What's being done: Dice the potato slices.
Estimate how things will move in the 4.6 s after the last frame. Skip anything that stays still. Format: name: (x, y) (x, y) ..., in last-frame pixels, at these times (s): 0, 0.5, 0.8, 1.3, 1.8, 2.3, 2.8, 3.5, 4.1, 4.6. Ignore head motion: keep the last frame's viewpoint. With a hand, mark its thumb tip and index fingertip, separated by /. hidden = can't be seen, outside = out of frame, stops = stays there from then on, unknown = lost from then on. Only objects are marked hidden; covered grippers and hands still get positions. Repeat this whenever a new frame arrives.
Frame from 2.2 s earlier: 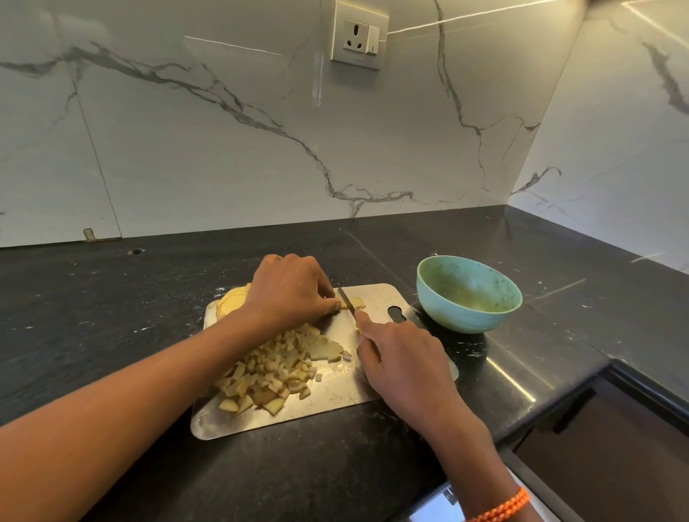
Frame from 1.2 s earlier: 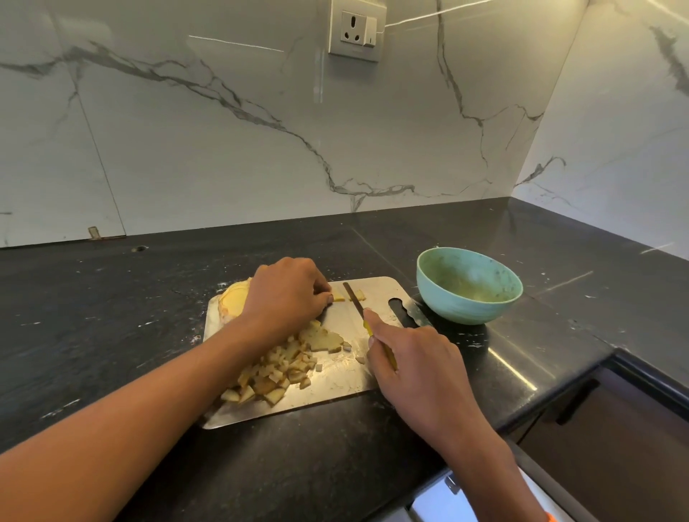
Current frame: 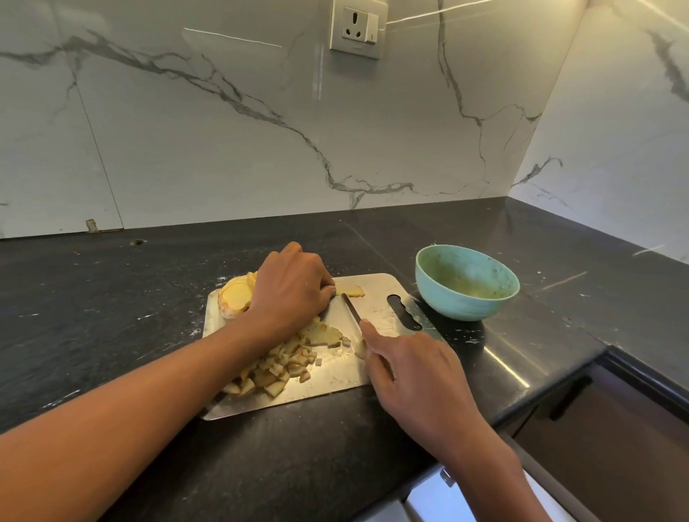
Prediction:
yellow-handled knife: (361, 324) (346, 303) (343, 310) (353, 329) (339, 307) (336, 311) (382, 314) (372, 320) (361, 313) (349, 335)
bunch of potato strips: (346, 292) (332, 289) (339, 291) (341, 291) (337, 289) (340, 292) (340, 290) (337, 312) hidden hidden
left hand: (336, 279)/(330, 269) (318, 276)/(318, 272) (323, 278)/(321, 273) (328, 280)/(320, 277) (313, 268)/(311, 270) (323, 278)/(315, 278) (322, 282)/(319, 284) (316, 279)/(339, 295) (294, 264)/(314, 273) (292, 272)/(313, 284)
right hand: (368, 341)/(358, 301) (350, 309)/(343, 281) (347, 312)/(339, 284) (359, 340)/(350, 304) (344, 313)/(336, 282) (342, 319)/(333, 290) (394, 328)/(384, 297) (382, 330)/(373, 310) (376, 323)/(367, 302) (366, 344)/(356, 320)

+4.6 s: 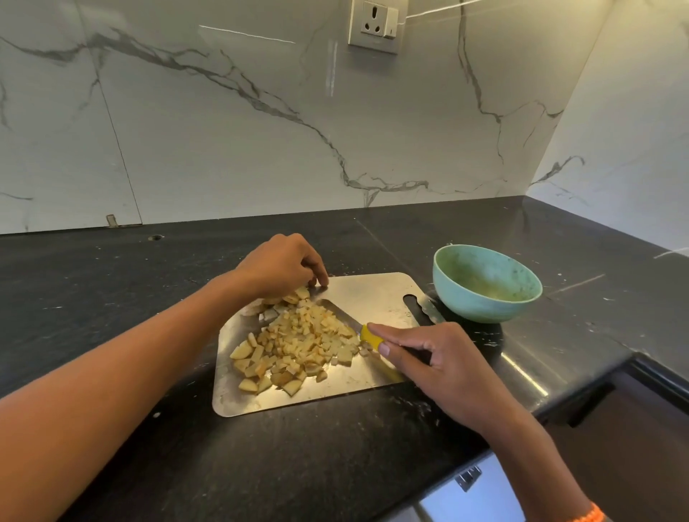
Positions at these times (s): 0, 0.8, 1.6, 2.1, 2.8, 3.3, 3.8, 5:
yellow-handled knife: (367, 335) (369, 323) (378, 319) (381, 317) (382, 318) (399, 309) (392, 310) (380, 308)
round potato slice: hidden (294, 290) (294, 290) (297, 287) (303, 276) (355, 281) (360, 297) (361, 294)
left hand: (308, 270)/(329, 282) (317, 286)/(323, 289) (316, 295)/(310, 290) (296, 281)/(311, 278) (307, 262)/(308, 265) (343, 247)/(344, 235) (364, 297)/(360, 285) (369, 294)/(358, 285)
right hand: (385, 344)/(374, 319) (392, 333)/(381, 311) (401, 329)/(390, 310) (403, 327)/(394, 306) (403, 327)/(392, 308) (415, 314)/(408, 298) (396, 328)/(396, 291) (385, 317)/(377, 285)

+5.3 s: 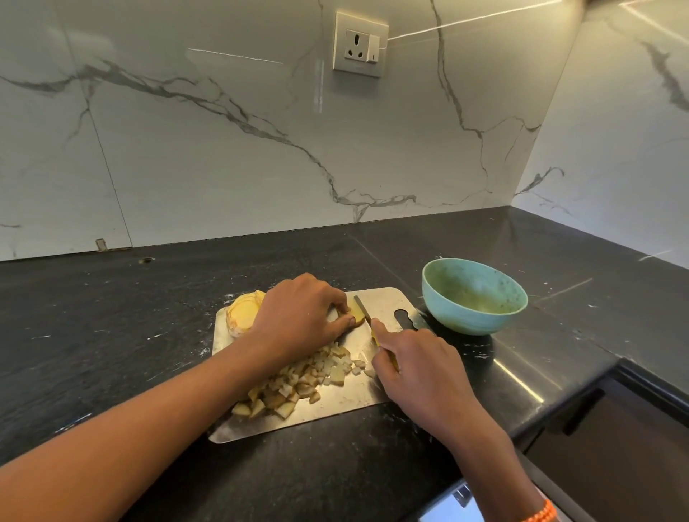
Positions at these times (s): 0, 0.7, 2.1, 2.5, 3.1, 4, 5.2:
yellow-handled knife: (372, 326) (382, 327) (381, 343) (362, 323) (360, 325) (361, 326) (382, 342)
right hand: (379, 338)/(368, 305) (387, 340)/(380, 304) (384, 354)/(377, 311) (365, 325)/(356, 295) (363, 342)/(355, 307) (364, 328)/(355, 298) (387, 354)/(377, 318)

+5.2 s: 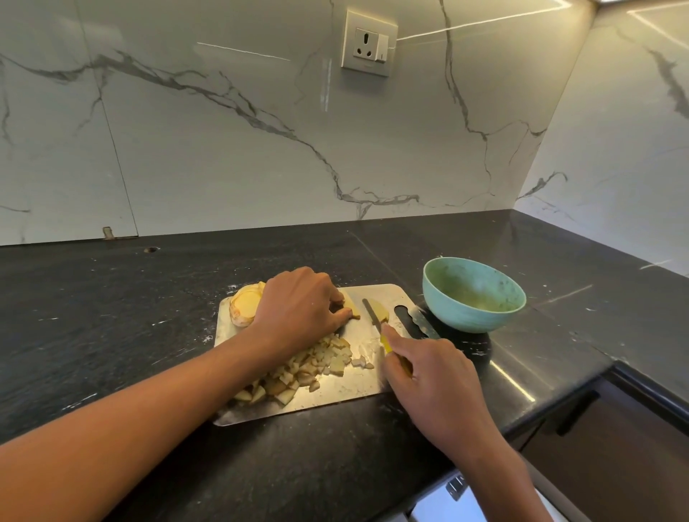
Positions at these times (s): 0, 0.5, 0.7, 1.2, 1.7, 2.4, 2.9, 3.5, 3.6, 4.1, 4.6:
yellow-handled knife: (382, 335) (359, 319) (357, 317) (362, 323) (380, 336) (359, 320) (356, 316) (373, 341) (378, 346) (394, 321) (399, 313)
round potato slice: (361, 309) (359, 308) (361, 310) (368, 310) (370, 311) (363, 308) (365, 308) (370, 312) stops
left hand: (357, 303)/(343, 288) (358, 302)/(346, 294) (357, 303)/(349, 295) (361, 302)/(353, 296) (358, 301)/(354, 296) (337, 290)/(336, 289) (359, 304)/(354, 298) (365, 305)/(354, 299) (365, 306)/(355, 301) (364, 303)/(358, 297) (370, 309)/(376, 300)
right hand: (386, 346)/(378, 311) (364, 322)/(355, 293) (362, 326)/(353, 300) (368, 340)/(358, 305) (386, 350)/(374, 317) (363, 330)/(355, 300) (359, 332)/(352, 307) (375, 356)/(365, 320) (378, 365)/(370, 327) (400, 342)/(394, 305) (404, 328)/(397, 296)

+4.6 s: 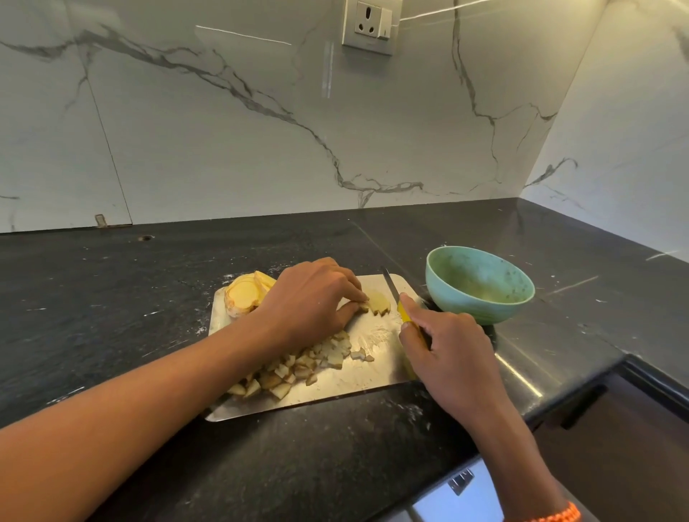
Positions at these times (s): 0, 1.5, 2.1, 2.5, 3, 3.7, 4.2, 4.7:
yellow-handled knife: (401, 305) (402, 304) (400, 304) (395, 307) (386, 311) stops
round potato slice: (375, 302) (370, 301) (366, 297) stops
left hand: (371, 300)/(377, 290) (347, 295)/(391, 290) (376, 299)/(360, 287) (375, 290)/(368, 273) (376, 292)/(371, 286) (373, 291)/(359, 284) (370, 290)/(365, 286) (371, 293)/(358, 282)
right hand: (406, 321)/(399, 287) (405, 312)/(398, 281) (403, 314)/(398, 280) (398, 316)/(394, 284) (389, 319)/(382, 286) stops

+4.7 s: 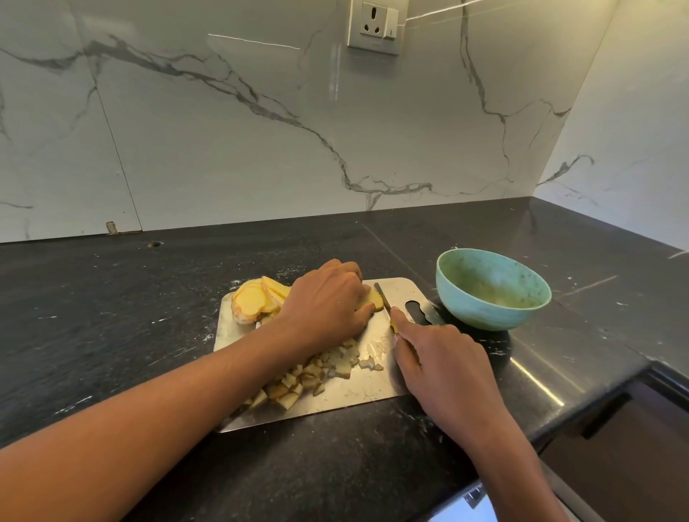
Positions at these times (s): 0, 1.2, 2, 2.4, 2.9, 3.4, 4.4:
yellow-handled knife: (391, 317) (389, 319) (395, 315) (387, 312) (391, 322) (403, 344) (378, 313)
left hand: (379, 298)/(367, 287) (379, 296)/(365, 281) (376, 295)/(359, 277) (375, 295)/(358, 288) (375, 295)/(354, 291) (370, 292)/(349, 291) (374, 295)/(357, 286)
right hand: (398, 326)/(388, 291) (397, 334)/(386, 300) (399, 331)/(391, 294) (391, 322)/(382, 293) (396, 335)/(387, 299) (408, 357)/(399, 317) (386, 327)/(374, 297)

